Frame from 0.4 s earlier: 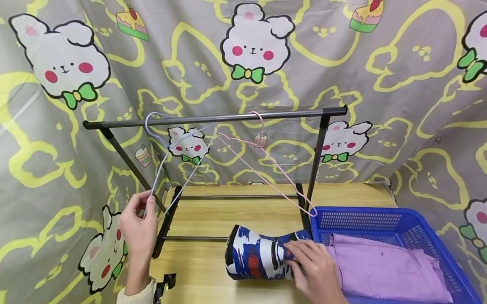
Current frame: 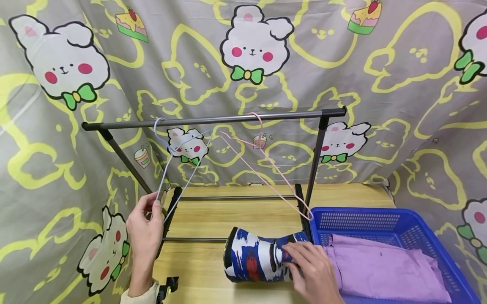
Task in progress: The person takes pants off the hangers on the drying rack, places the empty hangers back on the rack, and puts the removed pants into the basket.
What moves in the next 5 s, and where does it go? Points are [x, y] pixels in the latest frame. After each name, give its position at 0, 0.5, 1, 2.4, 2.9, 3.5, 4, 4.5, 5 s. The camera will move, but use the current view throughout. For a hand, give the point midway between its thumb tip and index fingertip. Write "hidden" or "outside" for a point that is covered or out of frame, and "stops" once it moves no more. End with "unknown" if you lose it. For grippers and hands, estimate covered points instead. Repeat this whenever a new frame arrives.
blue and white patterned pants: [265, 257] [264, 258] [265, 255] [288, 263] [307, 261] [362, 248] [380, 233] [378, 239] [372, 258]
left hand: [155, 199] [158, 197] [168, 205] [277, 262] [295, 260] [339, 260] [356, 244] [362, 255] [361, 278]
right hand: [286, 255] [286, 258] [289, 255] [305, 258] [334, 262] [391, 257] [421, 246] [410, 243] [397, 269]

